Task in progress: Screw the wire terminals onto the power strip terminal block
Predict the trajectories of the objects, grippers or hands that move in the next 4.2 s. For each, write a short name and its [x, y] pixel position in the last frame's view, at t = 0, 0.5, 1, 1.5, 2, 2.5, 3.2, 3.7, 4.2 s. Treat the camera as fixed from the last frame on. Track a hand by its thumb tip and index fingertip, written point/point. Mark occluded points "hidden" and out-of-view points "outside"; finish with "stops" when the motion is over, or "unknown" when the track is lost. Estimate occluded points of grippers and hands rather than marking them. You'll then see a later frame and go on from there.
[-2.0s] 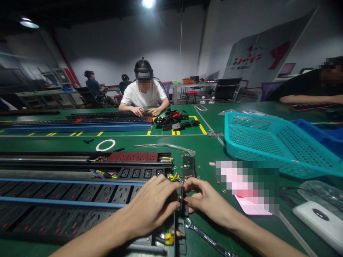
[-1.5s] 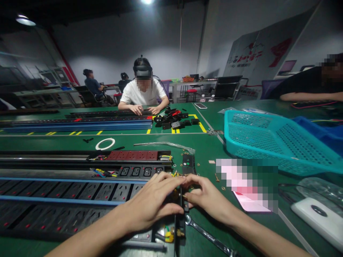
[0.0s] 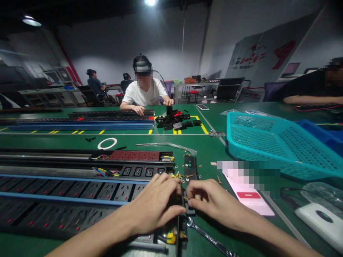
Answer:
left hand: [183, 209]/[179, 200] [184, 209]/[180, 201] [184, 210]/[180, 201] [177, 197]/[180, 200] [178, 197]/[178, 201] [174, 196]/[185, 195] [173, 196]/[183, 195] stops
right hand: [190, 202]/[189, 205] [186, 206]/[190, 199] [186, 206]/[191, 197] [188, 200]/[197, 205] [188, 199]/[191, 203] [186, 196]/[185, 195] [196, 205]/[191, 201] [197, 200]/[194, 203] [204, 198]/[202, 199]

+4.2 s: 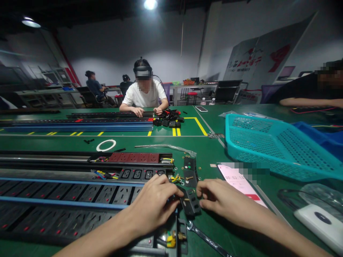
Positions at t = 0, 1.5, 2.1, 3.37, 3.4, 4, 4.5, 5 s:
black metal end bracket: [190, 202] [187, 207] stops
right hand: [205, 201]/[203, 201] [191, 202]/[186, 198] [192, 202]/[190, 198] [187, 198]/[201, 200] [187, 198]/[201, 200] [205, 187]/[204, 187] [214, 196]/[210, 200] [191, 202]/[203, 203]

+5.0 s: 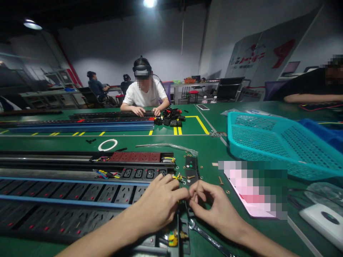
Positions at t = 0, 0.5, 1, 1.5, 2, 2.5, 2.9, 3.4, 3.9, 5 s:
black metal end bracket: [189, 208] [188, 206] [186, 201] [186, 201] [186, 201] [186, 202] [186, 201] [185, 200] [186, 202] [188, 204]
left hand: [173, 200]/[184, 202] [173, 202]/[185, 201] [179, 199]/[185, 191] [176, 201]/[179, 206] [177, 201]/[178, 204] [176, 201]/[178, 204] [178, 201]/[179, 205] [178, 201]/[179, 204] [177, 201]/[178, 204] [177, 198]/[190, 185]
right hand: [193, 202]/[206, 203] [191, 202]/[207, 208] [193, 200]/[203, 207] [190, 198]/[191, 203] [189, 197]/[189, 205] [188, 200]/[188, 202] [193, 195]/[189, 204] [197, 201]/[189, 204] [189, 197]/[189, 207] [191, 201]/[186, 191]

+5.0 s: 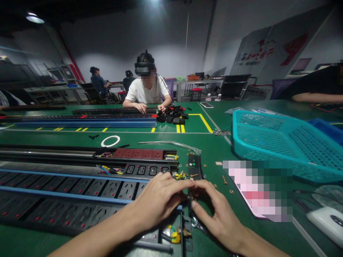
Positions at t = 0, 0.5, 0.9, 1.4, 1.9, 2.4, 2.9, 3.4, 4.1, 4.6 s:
left hand: [180, 195]/[194, 183] [180, 197]/[193, 183] [182, 197]/[195, 190] [179, 198]/[189, 194] [180, 198]/[189, 195] [178, 198]/[191, 193] [180, 200]/[189, 192] [181, 200]/[189, 191] [182, 199]/[192, 189] [182, 201]/[193, 188]
right hand: [194, 199]/[190, 188] [196, 200]/[188, 192] [195, 199]/[189, 185] [195, 193]/[191, 179] [192, 195]/[188, 181] [194, 208]/[187, 185] [202, 199]/[194, 192] [194, 198]/[193, 198] [191, 194]/[193, 195] [191, 196]/[193, 193]

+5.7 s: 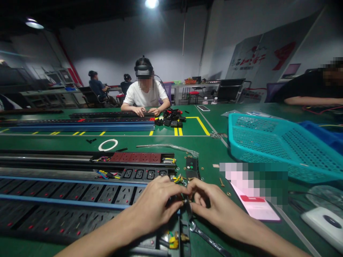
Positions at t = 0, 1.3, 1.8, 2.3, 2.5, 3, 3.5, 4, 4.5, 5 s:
silver wrench: [211, 242] [211, 242] [211, 242] [211, 242] [211, 242] [211, 242] [210, 251] [213, 204] [211, 188] [207, 193]
right hand: [190, 204]/[188, 200] [190, 203]/[189, 197] [192, 205]/[189, 195] [190, 199]/[189, 196] [191, 203]/[190, 199] [212, 221]/[212, 222] [217, 254]/[205, 246] [203, 203]/[206, 205] [201, 188]/[207, 193] [194, 193]/[195, 204]

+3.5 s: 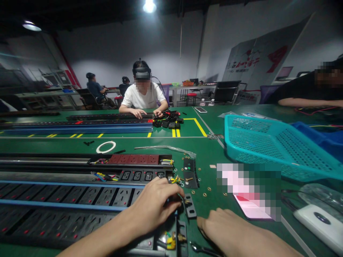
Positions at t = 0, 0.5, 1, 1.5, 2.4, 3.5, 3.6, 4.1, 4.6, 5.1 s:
silver wrench: [207, 251] [207, 203] [206, 188] [202, 193] [189, 179] [195, 229] [195, 222] [193, 181] [204, 194] [195, 225]
right hand: [214, 253]/[202, 246] [199, 203]/[202, 205] [196, 187]/[203, 192] [190, 194]/[192, 204] [183, 186]/[186, 187] [194, 221]/[185, 220] [193, 215]/[185, 212] [189, 184]/[189, 188] [197, 196]/[192, 195] [191, 216]/[184, 215]

